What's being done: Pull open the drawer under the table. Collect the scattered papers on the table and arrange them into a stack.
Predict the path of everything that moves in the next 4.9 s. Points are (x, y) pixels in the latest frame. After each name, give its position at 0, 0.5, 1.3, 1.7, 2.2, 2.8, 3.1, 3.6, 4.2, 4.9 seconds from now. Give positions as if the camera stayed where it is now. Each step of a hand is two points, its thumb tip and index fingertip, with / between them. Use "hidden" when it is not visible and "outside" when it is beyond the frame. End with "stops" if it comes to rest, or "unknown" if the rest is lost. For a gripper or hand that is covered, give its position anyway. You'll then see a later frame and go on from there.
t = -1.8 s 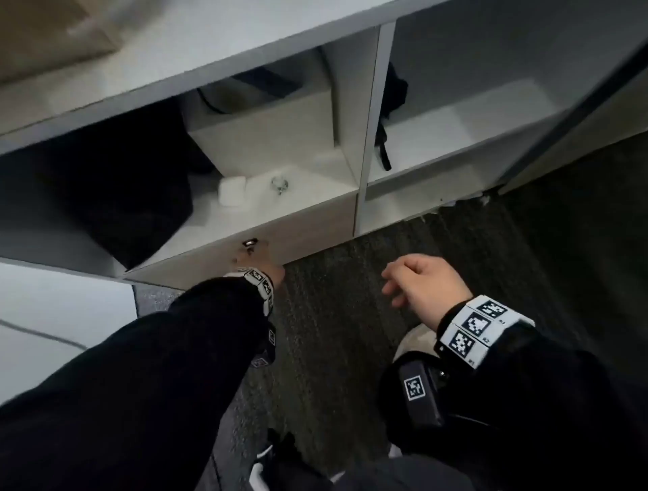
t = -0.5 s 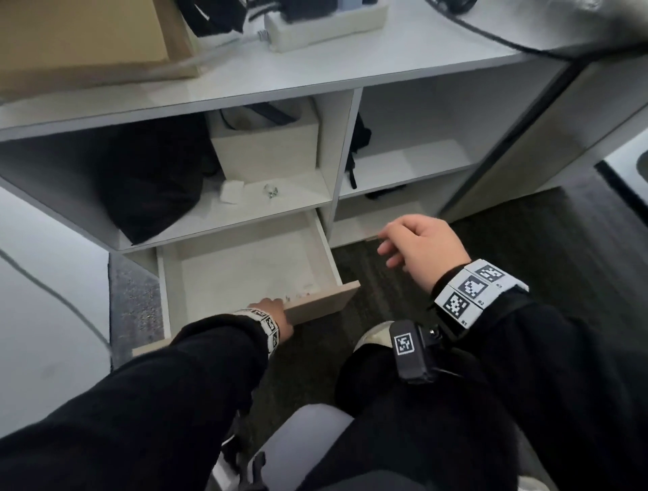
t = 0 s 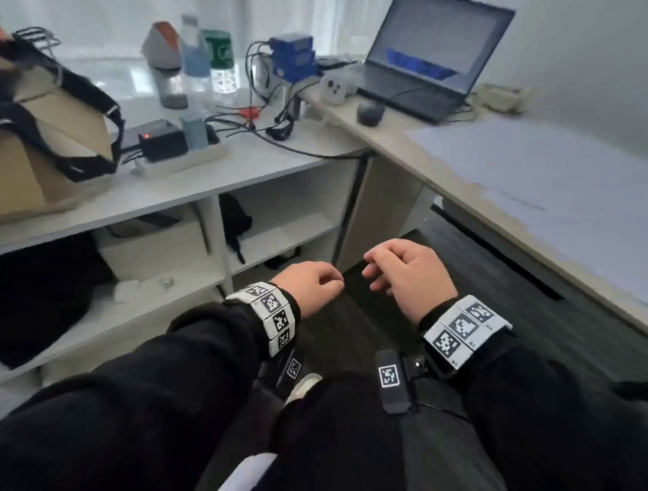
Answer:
left hand: (342, 283)/(344, 285) outside outside outside outside outside outside outside outside outside
right hand: (375, 254)/(365, 265) outside outside outside outside outside outside outside outside outside

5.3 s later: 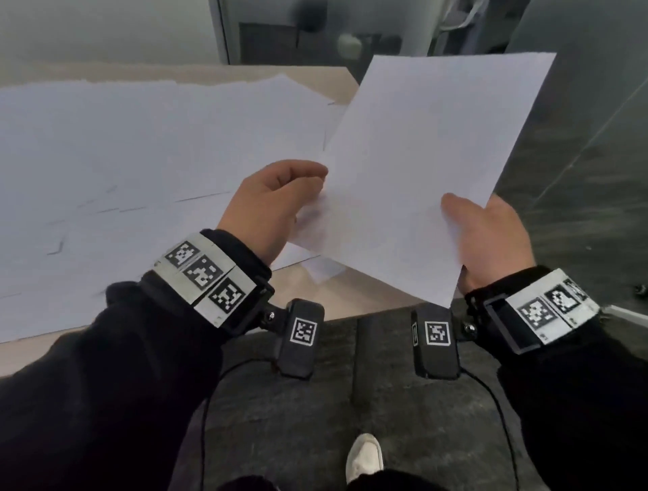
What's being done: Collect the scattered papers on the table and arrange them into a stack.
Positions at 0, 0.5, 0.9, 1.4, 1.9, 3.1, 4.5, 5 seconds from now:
stack of white paper sheets: (420, 172) (443, 110) (436, 161) (383, 152) (360, 141) (285, 93) (363, 148) (420, 174)
left hand: (314, 184)/(328, 172) (348, 129)/(346, 103) (274, 162)/(283, 155) (220, 171)/(210, 149) (225, 186)/(207, 145) (195, 124)/(203, 155) (258, 178)/(229, 147) (336, 224)/(282, 178)
right hand: (447, 201)/(435, 193) (470, 152)/(459, 152) (468, 183)/(460, 195) (414, 160)/(415, 168) (390, 143)/(389, 146) (296, 111)/(300, 115) (407, 150)/(401, 151) (475, 173)/(467, 180)

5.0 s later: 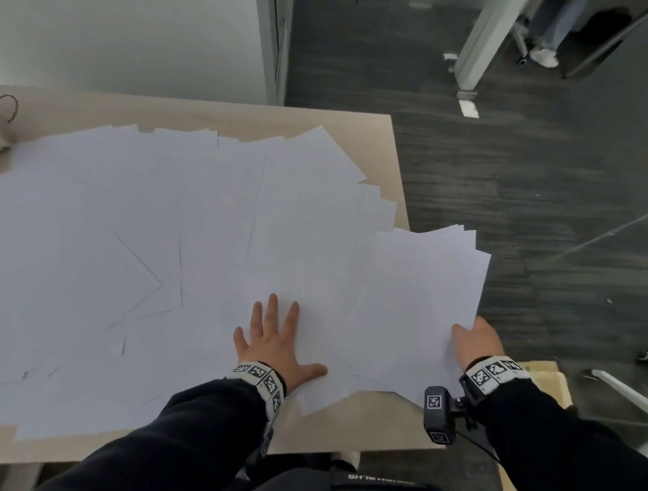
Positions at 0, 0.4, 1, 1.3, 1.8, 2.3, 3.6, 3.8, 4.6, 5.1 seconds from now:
stack of white paper sheets: (415, 309) (450, 331) (450, 343) (446, 361) (438, 357) (433, 355) (454, 339) (447, 336) (438, 356) (433, 367)
left hand: (326, 366)/(293, 301) (335, 377)/(297, 316) (381, 373)/(348, 320) (436, 440)/(414, 360) (382, 389)/(351, 323) (386, 406)/(372, 344) (337, 346)/(327, 350) (345, 354)/(337, 368) (384, 427)/(384, 367) (393, 422)/(408, 372)
right hand: (461, 328)/(456, 323) (488, 349)/(481, 343) (481, 370)/(475, 357) (476, 353)/(464, 361) (466, 372)/(462, 369) (468, 358)/(465, 359) (483, 366)/(481, 361) (474, 361)/(471, 358) (458, 376)/(453, 368) (454, 375)/(454, 376)

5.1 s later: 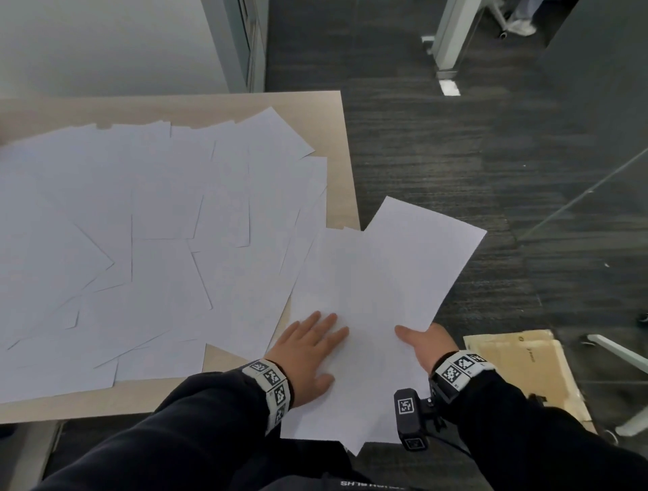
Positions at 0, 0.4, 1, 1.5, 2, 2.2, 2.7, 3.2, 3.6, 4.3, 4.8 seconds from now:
stack of white paper sheets: (373, 319) (394, 313) (375, 315) (379, 305) (376, 309) (371, 318) (363, 321) (378, 321) (384, 301) (389, 261) (391, 249)
left hand: (331, 372)/(346, 323) (322, 315)/(309, 293) (298, 318)/(290, 323) (328, 299)/(316, 266) (334, 291)/(331, 277) (324, 287)/(316, 294) (313, 302)/(304, 293) (320, 298)/(310, 264) (291, 304)/(293, 281) (300, 234)/(287, 204) (322, 244)/(295, 195)
right hand: (395, 326)/(397, 327) (428, 319)/(438, 325) (409, 310)/(408, 311) (405, 314)/(403, 312) (407, 315)/(404, 312) (405, 307)/(403, 308) (398, 308)/(395, 310) (406, 320)/(406, 318) (420, 299)/(420, 295) (422, 261)/(419, 260) (422, 246)/(420, 245)

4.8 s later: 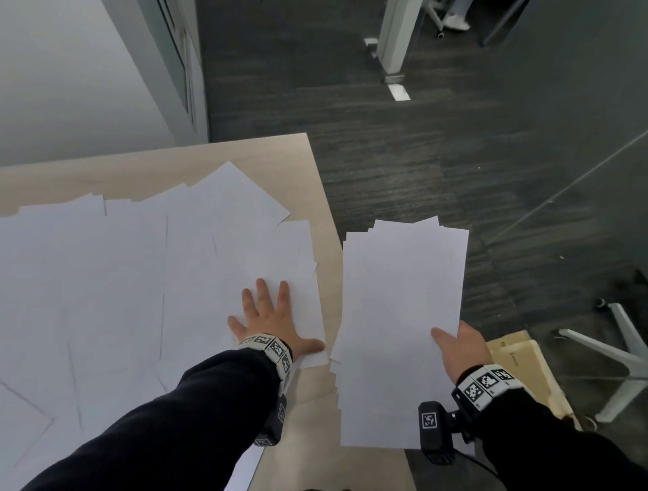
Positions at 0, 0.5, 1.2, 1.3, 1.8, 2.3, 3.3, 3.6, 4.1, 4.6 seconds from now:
stack of white paper sheets: (400, 332) (367, 311) (347, 318) (348, 323) (331, 328) (344, 326) (328, 358) (336, 359) (350, 363) (350, 364)
left hand: (324, 341)/(281, 280) (284, 317)/(268, 309) (299, 333)/(275, 298) (297, 342)/(276, 302) (303, 354)/(285, 304) (291, 362)/(259, 305) (224, 347)/(228, 346) (274, 344)/(249, 313) (296, 363)/(273, 324) (305, 375)/(307, 355)
right hand: (435, 329)/(432, 325) (398, 302)/(394, 299) (380, 300)/(374, 300) (377, 302)/(372, 301) (359, 321)/(358, 318) (385, 310)/(388, 310) (373, 347)/(373, 340) (368, 339)/(368, 337) (395, 325)/(407, 325) (379, 332)/(385, 327)

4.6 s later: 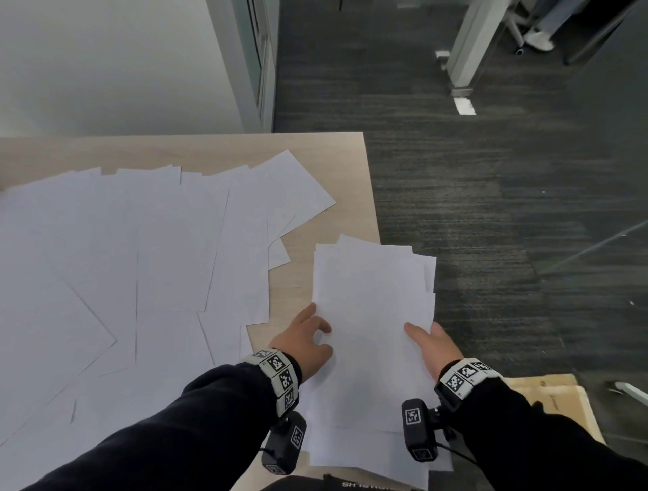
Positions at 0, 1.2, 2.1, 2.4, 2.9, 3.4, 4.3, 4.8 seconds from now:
stack of white paper sheets: (372, 349) (357, 325) (340, 271) (341, 260) (338, 266) (337, 282) (343, 290) (342, 248)
left hand: (327, 348)/(332, 331) (306, 317)/(283, 286) (294, 297)/(296, 272) (303, 294)/(301, 266) (294, 281)/(292, 251) (294, 278)/(292, 252) (309, 290)/(300, 268) (290, 248)/(288, 239)
right hand: (404, 325)/(411, 323) (402, 322)/(392, 311) (378, 290)/(373, 276) (371, 277)/(370, 261) (447, 174)/(404, 207) (408, 204)/(408, 202) (412, 188)/(417, 225) (385, 271)/(383, 258)

